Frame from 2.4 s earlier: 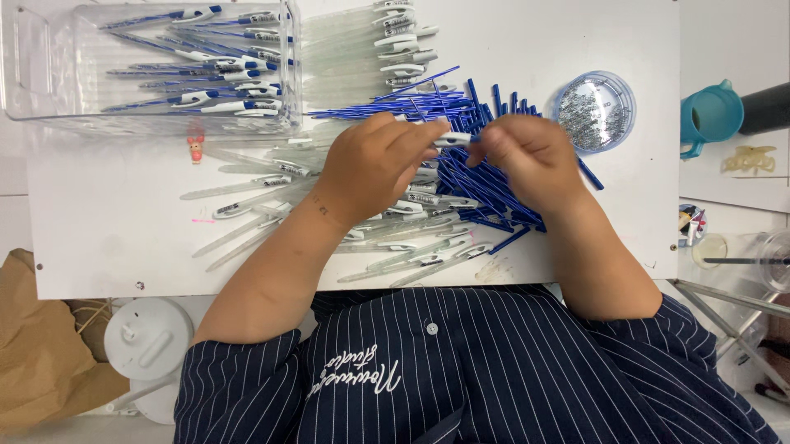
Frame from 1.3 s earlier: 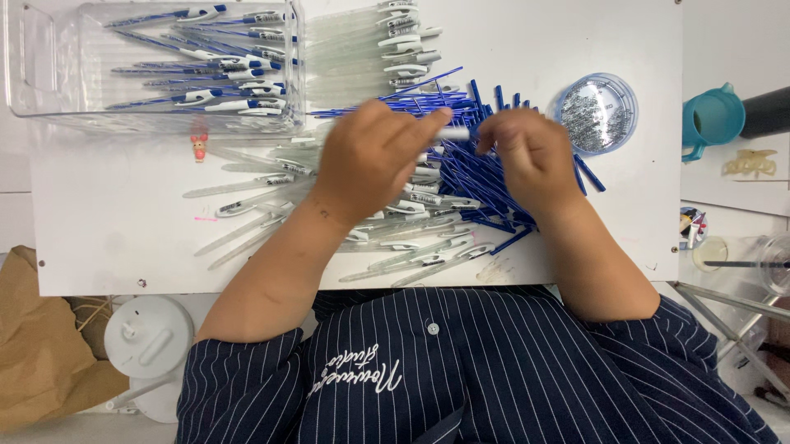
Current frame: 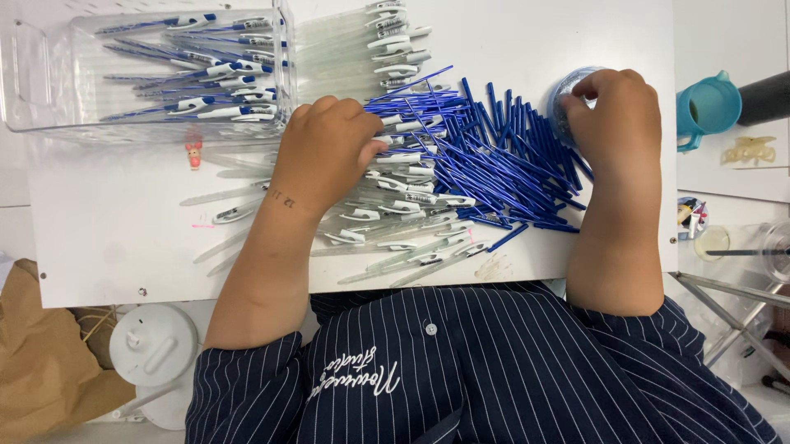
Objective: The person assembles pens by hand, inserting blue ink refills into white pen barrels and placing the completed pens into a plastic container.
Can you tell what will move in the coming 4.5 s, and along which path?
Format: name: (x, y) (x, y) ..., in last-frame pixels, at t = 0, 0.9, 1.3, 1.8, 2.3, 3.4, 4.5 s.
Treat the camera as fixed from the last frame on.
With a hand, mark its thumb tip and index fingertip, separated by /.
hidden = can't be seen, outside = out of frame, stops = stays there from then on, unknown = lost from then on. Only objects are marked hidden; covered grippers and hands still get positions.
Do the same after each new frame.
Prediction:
clear pen barrel with white clip: (377, 141) (389, 133) (391, 123) (414, 138) (424, 146) (364, 115) (405, 124)
left hand: (380, 144)/(373, 139) (383, 135)/(382, 135) (368, 132)/(394, 119) (418, 149)/(419, 134) (425, 152)/(428, 141) (380, 117)/(368, 93) (420, 132)/(412, 113)
right hand: (566, 96)/(575, 96) (582, 95)/(582, 87) (608, 83)/(588, 76) (463, 139)/(458, 136) (448, 145)/(443, 141) (458, 129)/(464, 117) (610, 87)/(601, 92)

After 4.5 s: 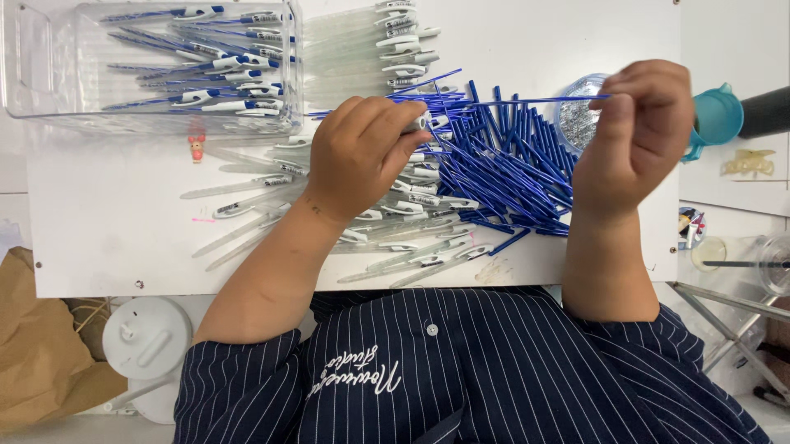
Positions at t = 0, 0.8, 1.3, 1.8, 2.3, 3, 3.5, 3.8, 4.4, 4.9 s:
clear pen barrel with white clip: (413, 123) (431, 125) (434, 124) (436, 127) (436, 132) (430, 131) (431, 141) (433, 150) (426, 135) (434, 124)
thin blue ink refill: (543, 100) (472, 118) hidden hidden hidden hidden hidden hidden hidden hidden
dark blue pen plunger tube: hidden hidden hidden (499, 106) (494, 109) (453, 133) (453, 142) (456, 152) (461, 131) (485, 121)
left hand: (429, 132)/(422, 112) (437, 143)/(434, 123) (439, 144)/(436, 125) (441, 155)/(439, 141) (442, 155)/(436, 145) (424, 141)/(441, 108) (424, 147)/(445, 112) (429, 157)/(453, 110) (435, 153)/(434, 99) (421, 138)/(419, 127)
right hand: (623, 93)/(613, 98) (520, 129)/(511, 119) (512, 103)/(525, 103) (498, 109)/(505, 107) (499, 116)/(506, 107) (470, 132)/(454, 127) (467, 138)/(458, 128) (453, 148)/(461, 123) (476, 129)/(475, 125) (498, 114)/(493, 122)

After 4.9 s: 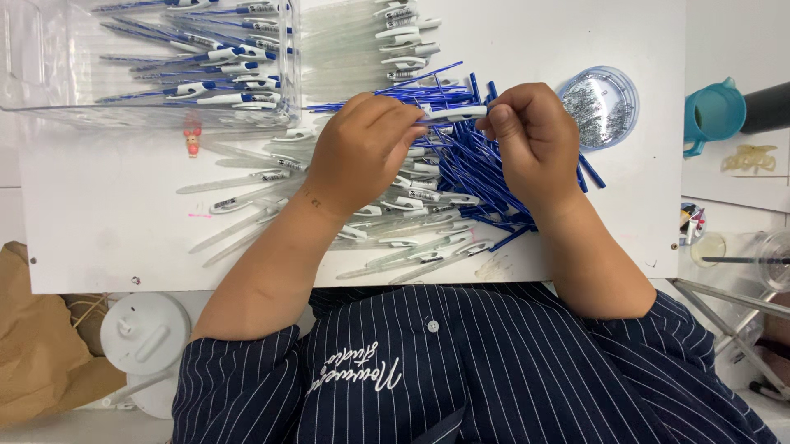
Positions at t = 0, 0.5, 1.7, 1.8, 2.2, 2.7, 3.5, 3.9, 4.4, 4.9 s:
clear pen barrel with white clip: hidden hidden hidden hidden hidden (392, 171) (431, 127) (430, 134) (415, 111) (421, 113)
small metal spring: hidden hidden hidden hidden hidden hidden (537, 111) (456, 134) hidden hidden
left hand: (422, 129)/(420, 118) (421, 133)/(428, 119) (391, 195)/(386, 132) (391, 231)/(387, 169) (392, 196)/(386, 162) (391, 174)/(399, 165) (424, 135)/(427, 115) (419, 141)/(429, 122) (407, 127)/(411, 102) (413, 128)/(417, 103)
right hand: (500, 105)/(495, 113) (504, 97)/(487, 142) (695, 65)/(690, 73) (697, 80)/(688, 83) (623, 98)/(622, 93) (584, 106)/(591, 102) (549, 113)/(551, 102) (460, 136)/(455, 126) (445, 134)/(454, 122) (463, 120)/(462, 118)

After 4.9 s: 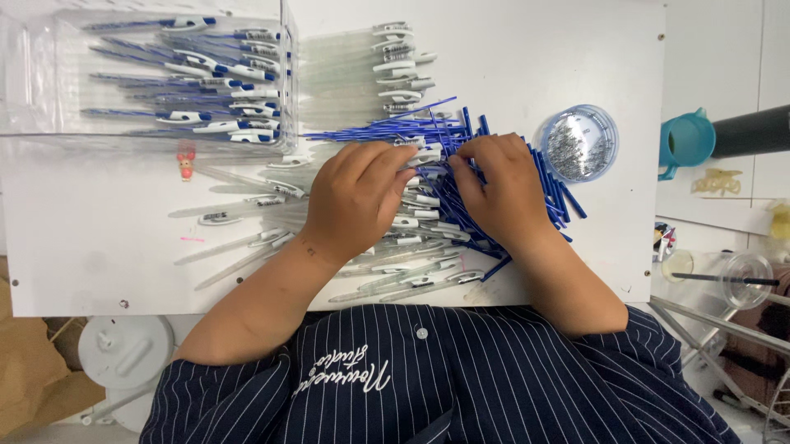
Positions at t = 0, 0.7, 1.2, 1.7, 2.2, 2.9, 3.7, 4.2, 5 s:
clear pen barrel with white clip: (417, 157) (423, 165) (424, 167) (400, 152) (426, 163) (424, 161) (418, 155) (424, 168) (425, 171)
thin blue ink refill: hidden (495, 172) (517, 164) hidden hidden hidden hidden hidden hidden
dark blue pen plunger tube: hidden hidden hidden hidden (488, 133) (482, 118) (461, 155) (460, 166) (461, 169)
left hand: (409, 170)/(414, 148) (414, 177)/(422, 156) (418, 178)/(424, 158) (395, 171)/(394, 143) (416, 175)/(421, 157) (415, 173)/(419, 156) (406, 170)/(414, 151) (410, 180)/(423, 153) (415, 185)/(423, 155)
right hand: (456, 158)/(456, 157) (485, 170)/(482, 156) (537, 163)/(500, 161) (503, 137)/(504, 127) (497, 147)/(501, 141) (495, 135)/(498, 134) (496, 149)/(484, 153) (483, 157)/(471, 159) (474, 163)/(467, 170)

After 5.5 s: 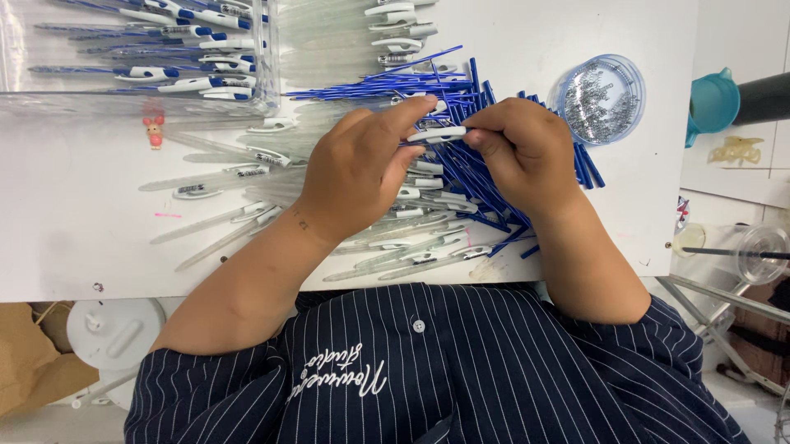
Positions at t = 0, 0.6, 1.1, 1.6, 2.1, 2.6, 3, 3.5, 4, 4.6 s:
clear pen barrel with white clip: (428, 136) (434, 147) (430, 129) (304, 84) (162, 33) stops
clear pen barrel with white clip: hidden hidden hidden hidden (404, 143) (411, 146) (412, 146) (411, 135) (416, 127) (418, 129)
left hand: (416, 151)/(426, 107) (417, 156)/(422, 144) (409, 135)/(431, 116) (207, 71)/outside (414, 151)/(411, 124) (408, 154)/(402, 145) (396, 146)/(405, 145) (403, 133)/(401, 134) (403, 126)/(406, 129) (404, 127)/(409, 131)
right hand: (474, 129)/(470, 127) (485, 118)/(477, 160) (501, 108)/(475, 143) (526, 67)/(531, 98) (501, 80)/(509, 77) (586, 79)/(598, 78) (591, 77)/(588, 86) (586, 75)/(602, 78) (623, 78)/(612, 67) (603, 74)/(606, 78)

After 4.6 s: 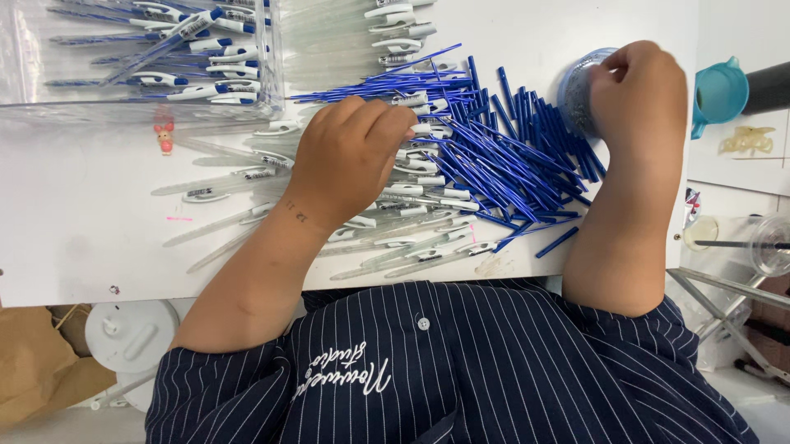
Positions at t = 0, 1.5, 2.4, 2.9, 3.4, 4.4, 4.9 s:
clear pen barrel with white clip: (415, 128) (423, 140) (423, 134) (428, 134) (430, 140) (419, 132) (417, 120)
small metal spring: hidden hidden hidden (457, 122) (441, 128) hidden hidden
round clear blue dish of springs: (596, 92) (571, 59) stops
left hand: (401, 126)/(406, 131) (419, 139)/(416, 139) (423, 140)/(424, 128) (428, 142)/(428, 126) (431, 145)/(432, 131) (422, 137)/(415, 129) (413, 130)/(421, 106)
right hand: (601, 67)/(604, 72) (577, 56)/(569, 47) (556, 52)/(556, 47) (473, 118)/(468, 118) (449, 144)/(446, 126) (452, 119)/(446, 95) (490, 90)/(478, 78)

